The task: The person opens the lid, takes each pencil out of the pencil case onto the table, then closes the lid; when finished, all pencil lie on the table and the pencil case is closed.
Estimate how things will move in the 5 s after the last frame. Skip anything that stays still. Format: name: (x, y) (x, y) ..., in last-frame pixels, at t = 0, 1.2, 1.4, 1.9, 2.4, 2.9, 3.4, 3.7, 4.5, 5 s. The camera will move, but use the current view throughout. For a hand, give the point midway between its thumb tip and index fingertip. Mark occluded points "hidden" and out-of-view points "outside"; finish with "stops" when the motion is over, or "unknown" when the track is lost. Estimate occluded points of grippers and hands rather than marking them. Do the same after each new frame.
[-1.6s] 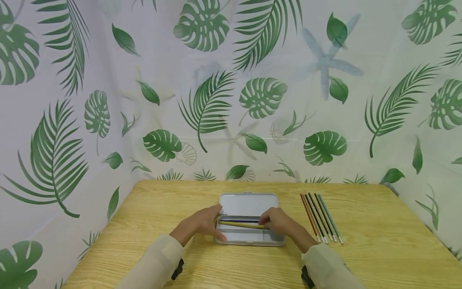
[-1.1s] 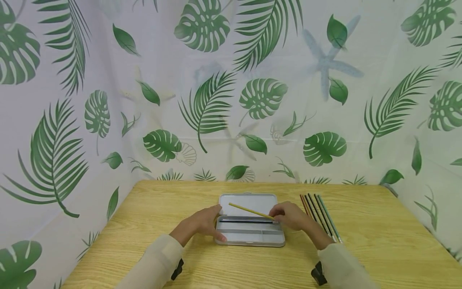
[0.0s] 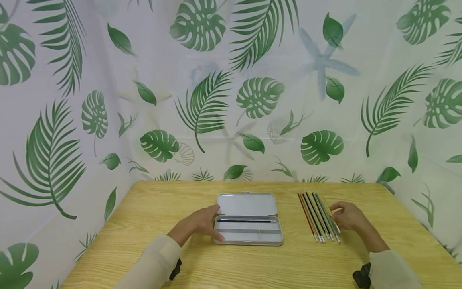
dark blue pencil: (247, 221) (247, 221) (247, 221) (247, 221) (246, 223) (245, 227) (247, 210) (262, 194) (312, 193) (334, 208)
right hand: (331, 207) (325, 207) (305, 204) (276, 208) (268, 215) (266, 219) (269, 210) (281, 200) (319, 201) (338, 212)

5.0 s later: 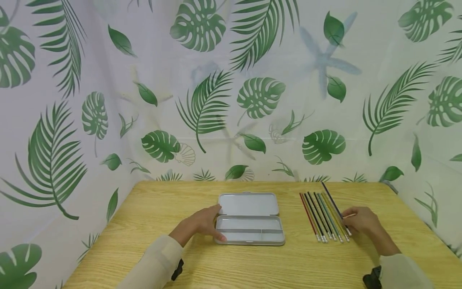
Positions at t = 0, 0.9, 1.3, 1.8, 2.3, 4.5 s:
dark blue pencil: (336, 208) (339, 214) stops

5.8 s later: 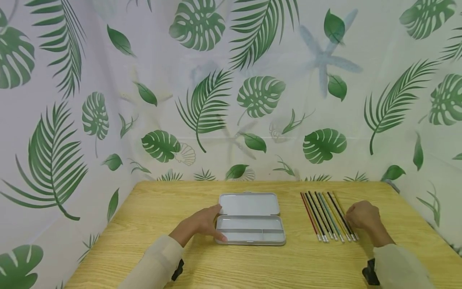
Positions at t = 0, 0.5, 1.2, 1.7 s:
right hand: (341, 209) (291, 195) (280, 197) unknown

